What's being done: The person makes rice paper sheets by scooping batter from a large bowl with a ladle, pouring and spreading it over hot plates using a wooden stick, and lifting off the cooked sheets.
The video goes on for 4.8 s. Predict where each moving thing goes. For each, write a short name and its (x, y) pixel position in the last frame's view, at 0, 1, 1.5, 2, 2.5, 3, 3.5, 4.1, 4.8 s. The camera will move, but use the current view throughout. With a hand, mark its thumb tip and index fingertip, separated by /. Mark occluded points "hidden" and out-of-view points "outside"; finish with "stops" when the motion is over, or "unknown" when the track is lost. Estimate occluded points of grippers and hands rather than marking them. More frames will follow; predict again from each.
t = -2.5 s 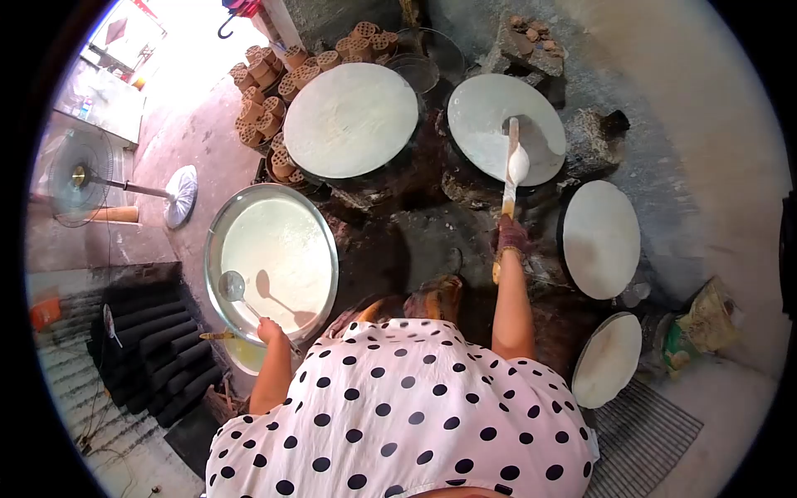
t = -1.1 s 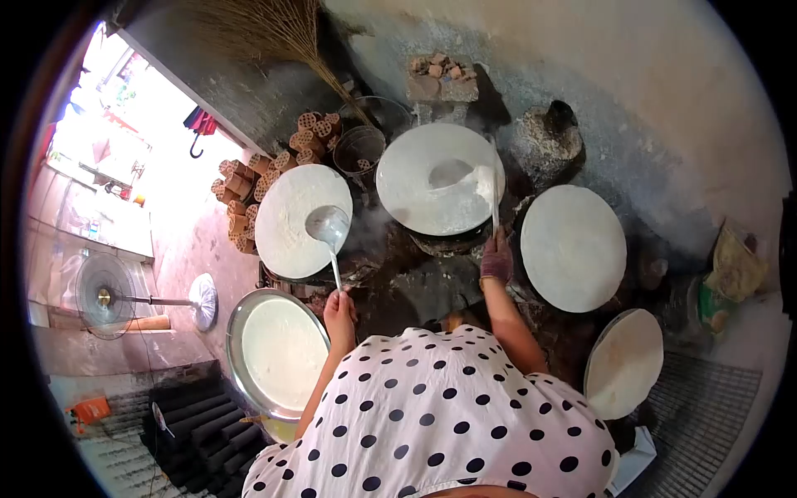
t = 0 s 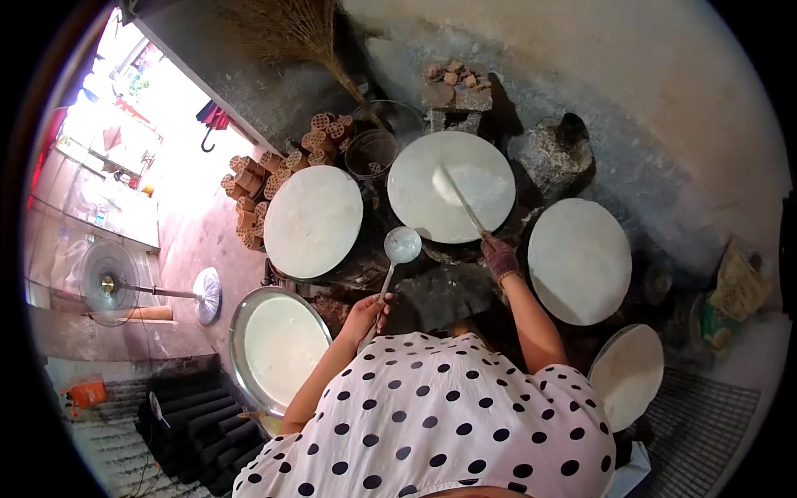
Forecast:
metal ladle: (392, 268) (389, 215) (373, 286) (486, 372) (584, 397) (583, 379) (605, 391) (589, 475) (508, 479)
flat wooden spreading stick: (467, 209) (470, 233) (452, 252) (551, 379) (662, 407) (696, 397) outside outside (600, 489)
round rice paper sheet with browned spots: (628, 376) (628, 376) (628, 376) (628, 376) (628, 376) (641, 390) (610, 488) outside outside
left hand: (383, 302)/(392, 298) (383, 238)/(394, 234) (358, 312)/(372, 309) (453, 388)/(465, 384) (554, 427)/(558, 420) (557, 400)/(567, 395) (585, 399)/(586, 397) (573, 484)/(573, 478) (481, 490)/(493, 484)
right hand: (484, 240)/(485, 232) (474, 260)/(478, 250) (454, 286)/(465, 277) (515, 424)/(525, 419) (641, 421)/(638, 425) (667, 419)/(661, 424) outside outside outside

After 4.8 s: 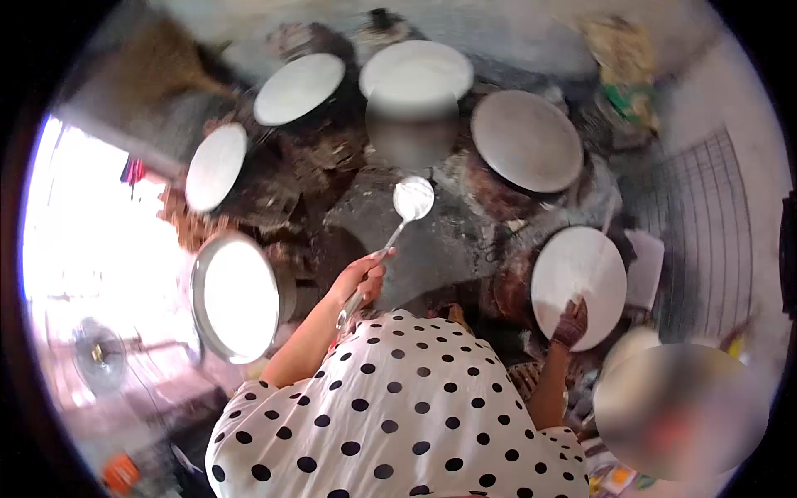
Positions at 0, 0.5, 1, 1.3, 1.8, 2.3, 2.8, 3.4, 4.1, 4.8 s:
metal ladle: (398, 230) (235, 311) (248, 314) (237, 305) (106, 303) (219, 236) (443, 135) (550, 129) (471, 66) (407, 47)
flat wooden spreading stick: (593, 261) (258, 273) (256, 295) (247, 305) (142, 260) (277, 237) (475, 203) (559, 193) (533, 142) (539, 137)
left hand: (375, 257)/(391, 251) (241, 325)/(244, 318) (253, 322)/(258, 322) (241, 307)/(241, 307) (118, 319)/(119, 308) (217, 262)/(227, 252) (433, 143)/(443, 146) (533, 138)/(536, 139) (450, 77)/(460, 76) (398, 65)/(400, 70)
right hand: (572, 303)/(579, 298) (283, 278)/(282, 269) (269, 290)/(265, 285) (260, 312)/(260, 304) (164, 271)/(164, 265) (309, 274)/(301, 253) (476, 262)/(489, 250) (535, 229)/(550, 222) (512, 143)/(523, 152) (527, 152)/(536, 156)

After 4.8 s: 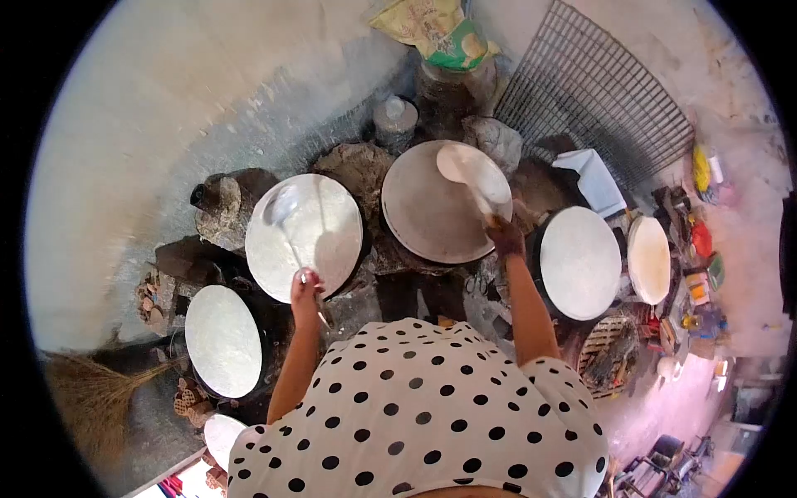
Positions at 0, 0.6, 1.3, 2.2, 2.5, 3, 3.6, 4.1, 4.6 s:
metal ladle: (290, 243) (292, 370) (317, 398) (316, 397) (325, 404) (333, 419) (328, 374) (329, 379) (319, 387)
flat wooden spreading stick: (479, 199) (474, 186) (462, 184) (441, 192) (455, 178) (451, 211) (503, 210) (442, 246) (453, 258)
left hand: (307, 272)/(313, 272) (304, 383)/(319, 388) (331, 406)/(345, 410) (331, 405)/(345, 409) (337, 411)/(351, 416) (349, 427)/(363, 430) (348, 395)/(336, 393) (335, 403)/(331, 403) (329, 412)/(329, 416)
right hand: (487, 228)/(492, 218) (490, 212)/(489, 203) (483, 209)/(486, 198) (479, 209)/(478, 197) (483, 194)/(478, 187) (490, 212)/(479, 200) (513, 240)/(506, 230) (413, 278)/(421, 274) (448, 287)/(454, 290)

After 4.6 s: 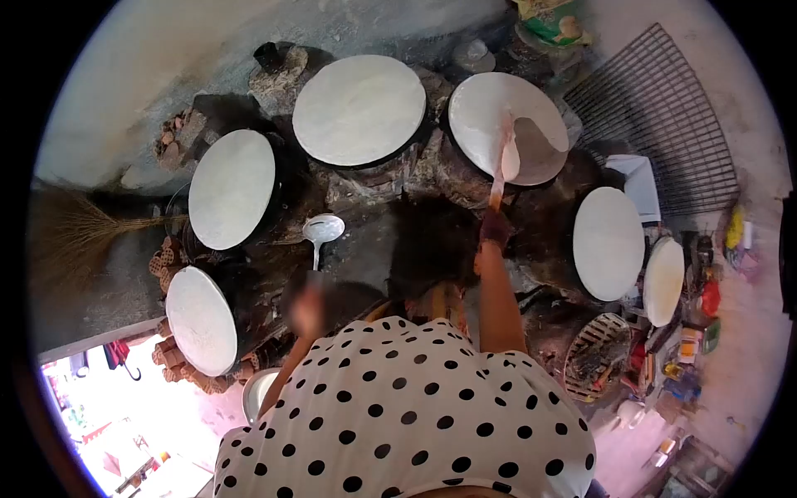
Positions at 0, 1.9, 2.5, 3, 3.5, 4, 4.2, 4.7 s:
metal ladle: (316, 253) (453, 198) (496, 147) (509, 138) (420, 208) (362, 257) (346, 279) (259, 320)
flat wooden spreading stick: (499, 177) (565, 170) (550, 168) (540, 166) (523, 195) (538, 174) (530, 146) (376, 190)
left hand: (316, 284)/(313, 290) (439, 230)/(447, 233) (493, 166)/(493, 174) (503, 158)/(509, 156) (410, 228)/(422, 226) (355, 283)/(366, 277) (342, 299)/(352, 293) (276, 348)/(280, 333)
right hand: (486, 201)/(488, 211) (548, 190)/(547, 183) (550, 211)/(557, 198) (534, 199)/(536, 186) (534, 231)/(539, 223) (531, 198)/(541, 183) (533, 160)/(529, 157) (399, 226)/(408, 216)

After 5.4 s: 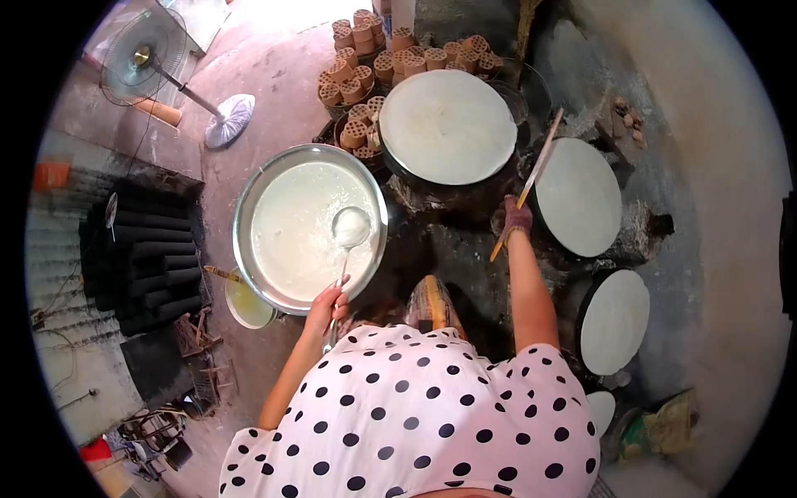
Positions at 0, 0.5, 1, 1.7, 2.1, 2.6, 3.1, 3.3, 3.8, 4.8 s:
metal ladle: (345, 259) (315, 247) (327, 221) (326, 185) (330, 215) (334, 209) (443, 297) (472, 383) (456, 442) (279, 275)
flat wooden spreading stick: (533, 177) (529, 111) (505, 172) (468, 60) (387, 32) (538, 193) outside outside outside (361, 308)
round white rice paper sheet: (447, 127) (447, 127) (447, 127) (445, 138) (447, 122) (466, 163) (494, 484) outside outside hidden
left hand: (339, 289)/(350, 278) (312, 274)/(320, 265) (324, 243)/(333, 234) (337, 229)/(341, 217) (336, 242)/(340, 233) (329, 239)/(337, 228) (408, 306)/(422, 306) (438, 385)/(448, 385) (432, 443)/(438, 443) (270, 300)/(280, 295)
right hand: (509, 196)/(508, 202) (518, 123)/(520, 134) (487, 185)/(487, 194) (485, 82)/(488, 79) (484, 72)/(489, 69) (520, 192)/(524, 203) outside outside outside (362, 352)/(369, 339)

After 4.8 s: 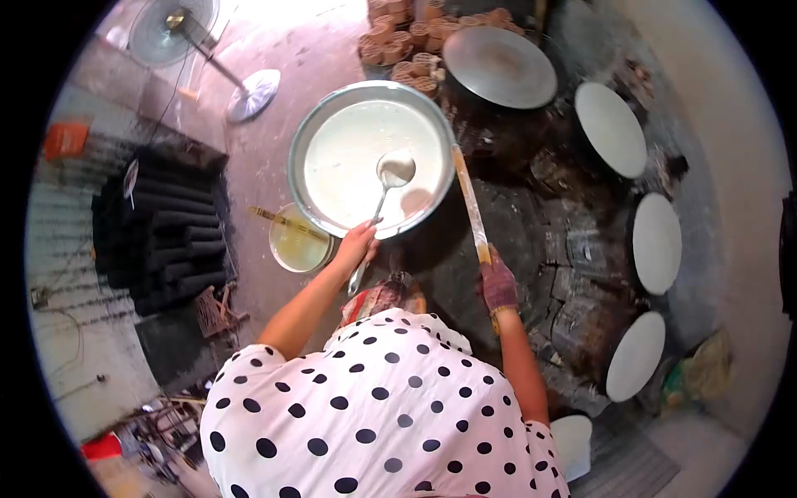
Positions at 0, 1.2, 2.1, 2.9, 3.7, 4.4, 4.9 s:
metal ladle: (381, 202) outside (467, 44) (525, 24) outside (375, 145) (364, 173)
flat wooden spreading stick: (476, 222) (403, 38) (511, 91) (552, 72) (529, 58) (512, 39) (509, 40)
left hand: (372, 230)/(380, 225) (329, 19)/(347, 15) (463, 51)/(471, 49) (517, 40)/(517, 33) (480, 9)/outside (385, 155)/(385, 154) (373, 187)/(377, 186)
right hand: (484, 267)/(486, 254) (426, 97)/(431, 72) (551, 133)/(551, 114) (556, 94)/(561, 92) (526, 70)/(530, 71) (529, 63)/(529, 60) (530, 61)/(525, 55)

